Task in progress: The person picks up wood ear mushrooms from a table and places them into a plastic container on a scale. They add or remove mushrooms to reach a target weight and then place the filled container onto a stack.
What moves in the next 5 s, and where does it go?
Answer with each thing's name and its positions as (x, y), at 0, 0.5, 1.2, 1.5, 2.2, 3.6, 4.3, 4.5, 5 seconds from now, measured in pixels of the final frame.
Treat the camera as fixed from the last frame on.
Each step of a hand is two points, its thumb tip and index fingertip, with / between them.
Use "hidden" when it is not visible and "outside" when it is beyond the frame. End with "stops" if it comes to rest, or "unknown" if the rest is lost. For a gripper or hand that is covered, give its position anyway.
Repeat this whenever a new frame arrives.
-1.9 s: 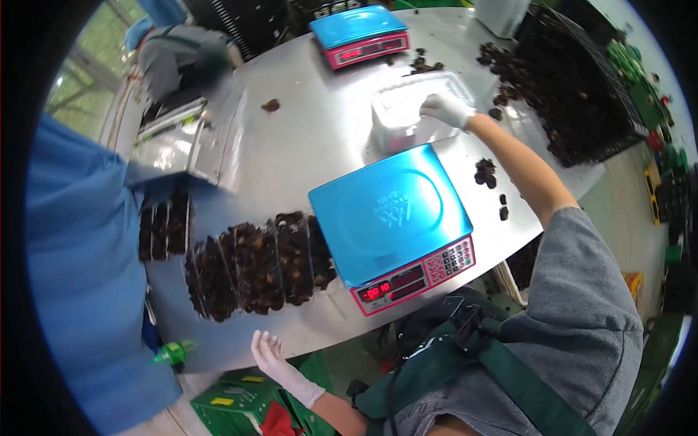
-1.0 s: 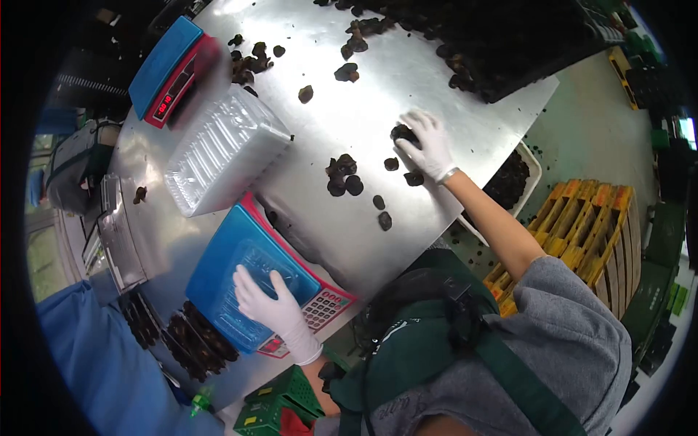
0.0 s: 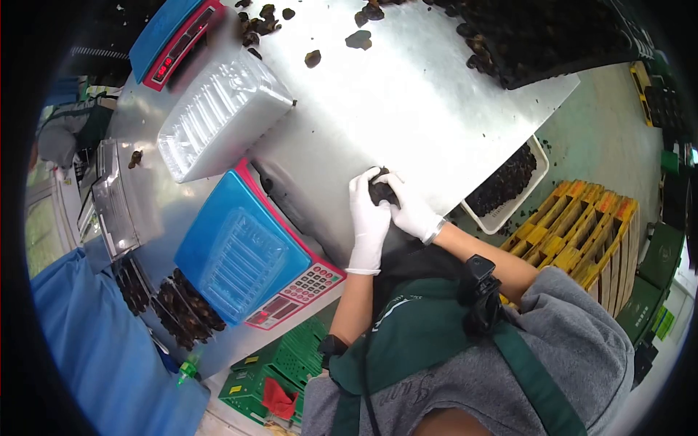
handful of dark wood ear mushrooms: (382, 190) (236, 272) (241, 264) stops
left hand: (379, 203)/(375, 172) (240, 291)/(214, 269) (351, 220)/(350, 197) (372, 168)/(358, 142) (350, 146)/(327, 128) (346, 140)/(320, 124) stops
right hand: (391, 205)/(376, 185) (254, 277)/(225, 266) (543, 164)/(551, 161) (423, 71)/(423, 49) outside (394, 193)/(382, 170) (398, 93)/(389, 86) (387, 61)/(372, 52) (389, 97)/(390, 77)

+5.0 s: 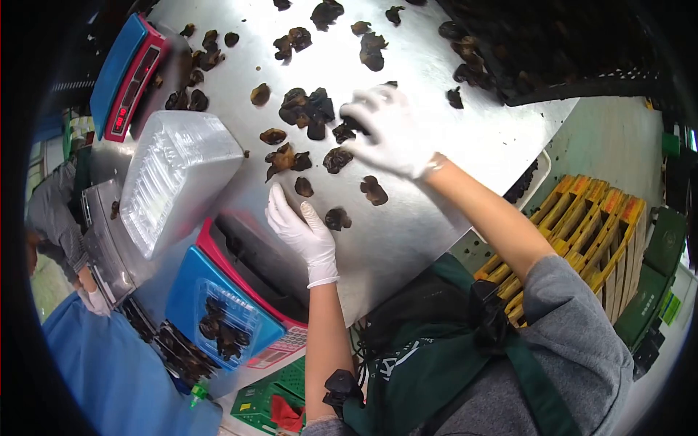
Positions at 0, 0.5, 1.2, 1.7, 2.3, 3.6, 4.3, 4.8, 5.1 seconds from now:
handful of black and brown wood ear mushrooms: (302, 136) (302, 136) (301, 173) (323, 219) (323, 219) (323, 219) (339, 218) (321, 245) (226, 334)
left hand: (308, 200)/(276, 186) (306, 202)/(277, 189) (299, 193)/(291, 190) (313, 236)/(292, 219) (313, 229)/(288, 208) (299, 233)/(279, 205) (348, 263)/(277, 238) (326, 264)/(295, 228) (239, 351)/(195, 329)
right hand: (351, 140)/(351, 112) (491, 140)/(491, 135) (438, 183)/(428, 175) (340, 194)/(321, 179) (342, 146)/(327, 108) (320, 173)/(320, 172) (374, 234)/(359, 176) (327, 266)/(296, 241) (237, 348)/(190, 333)

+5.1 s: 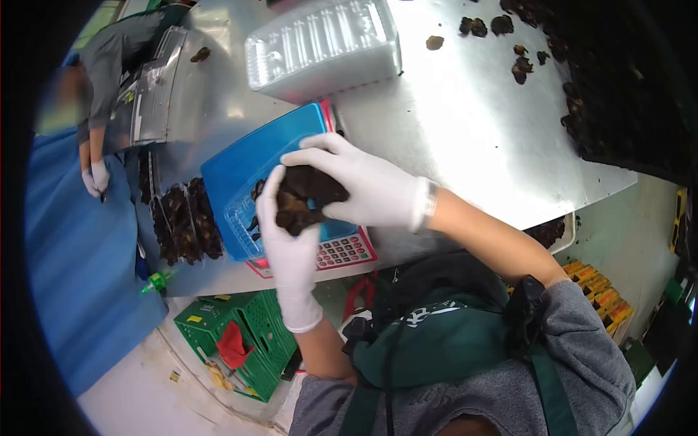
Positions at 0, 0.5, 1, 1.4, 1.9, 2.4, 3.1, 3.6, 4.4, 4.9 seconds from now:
few wood ear mushrooms: hidden hidden hidden hidden hidden hidden (514, 22) (505, 27) (496, 59) (480, 59)
left hand: (314, 219)/(287, 166) (268, 235)/(252, 210) (231, 233)/(225, 224) (218, 231)/(203, 219) (231, 209)/(224, 204) (259, 195)/(254, 198) (470, 125)/(466, 100) (456, 75)/(441, 49) (481, 152)/(488, 132) (481, 64)/(484, 49)
right hand: (329, 208)/(290, 161) (412, 136)/(403, 124) (452, 170)/(444, 165) (453, 167)/(444, 162) (468, 171)/(458, 160) (477, 180)/(469, 168) (525, 78)/(521, 62) (499, 30)/(497, 12) (526, 121)/(528, 102) (503, 25)/(495, 24)

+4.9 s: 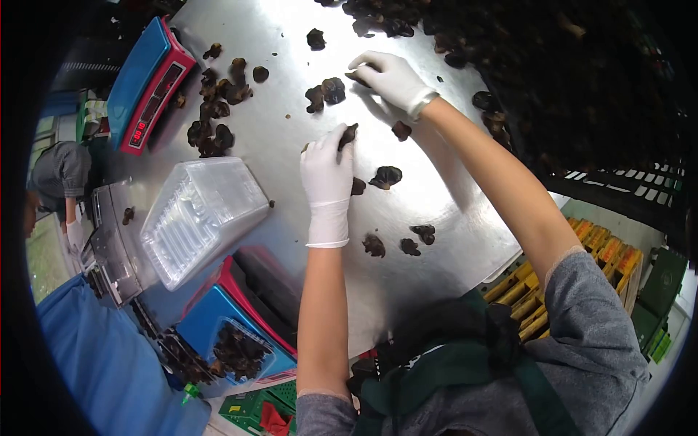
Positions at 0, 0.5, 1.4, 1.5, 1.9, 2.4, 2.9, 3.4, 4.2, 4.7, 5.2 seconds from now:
black plastic crate: (573, 98) (573, 98) (573, 98) (573, 98) (573, 98) (573, 98) (573, 98) (573, 98) (593, 18) (589, 35) (607, 108)
few wood ear mushrooms: (347, 135) (314, 198) (249, 356) (240, 355) (240, 355) hidden hidden hidden hidden hidden hidden
left hand: (347, 147)/(343, 125) (298, 214)/(293, 187) (235, 379)/(230, 355) (215, 389)/(204, 380) (229, 375)/(206, 375) (327, 275)/(292, 259) (487, 289)/(494, 253) (517, 196)/(500, 150) unknown
right hand: (356, 73)/(350, 71) (377, 135)/(367, 129) (458, 236)/(449, 227) (442, 248)/(443, 224) (361, 206)/(377, 151) (297, 167)/(274, 133) (493, 251)/(497, 234) (630, 219)/(652, 213) unknown

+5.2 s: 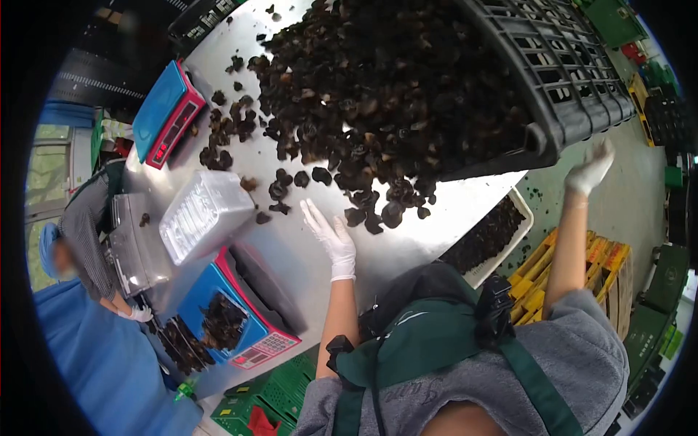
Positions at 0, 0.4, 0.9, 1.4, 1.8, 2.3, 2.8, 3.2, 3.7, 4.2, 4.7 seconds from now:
left hand: (336, 217)/(308, 202) (343, 252)/(321, 232) (328, 266)/(314, 245) (316, 291)/(309, 276) (309, 235)/(302, 224) (375, 252)/(376, 244) (323, 278)/(323, 268) (296, 299)/(291, 289) (351, 306)/(343, 293) (313, 299)/(301, 291) (302, 280)/(298, 267)
right hand: (608, 149)/(602, 138) (374, 192)/(379, 165) (335, 210)/(331, 184) (348, 284)/(340, 272) (353, 231)/(351, 222) (434, 262)/(451, 242) (361, 251)/(360, 235) (362, 207)/(351, 199) (397, 265)/(395, 252) (441, 259)/(450, 243) (310, 223)/(302, 215)

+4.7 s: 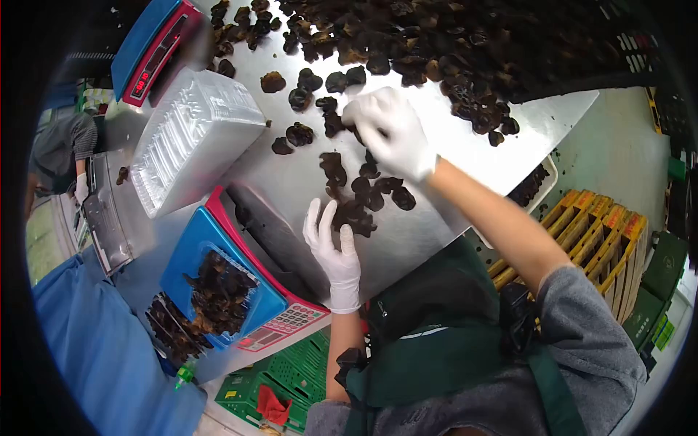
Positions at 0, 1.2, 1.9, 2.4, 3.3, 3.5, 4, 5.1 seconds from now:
clear plastic tray: hidden hidden hidden (132, 215) (154, 170) (151, 170) (148, 171) (274, 207)
large handful of dark wood ear mushrooms: (362, 196) (367, 202) (354, 196) (214, 297) (219, 287) stops
small clump of wood ear mushrooms: hidden hidden hidden hidden (419, 188) (427, 188) (414, 181) (289, 159)
left hand: (340, 223)/(333, 204) (349, 223)/(332, 190) (358, 222)/(323, 195) (224, 327)/(178, 310) (175, 169)/(175, 158) (180, 175)/(181, 166) (173, 177)/(179, 168) (325, 177)/(321, 176)
right hand: (360, 131)/(348, 120) (382, 189)/(367, 172) (374, 204)/(355, 184) (221, 302)/(199, 299) (425, 200)/(419, 181) (434, 202)/(432, 185) (419, 196)/(414, 179) (299, 173)/(285, 153)

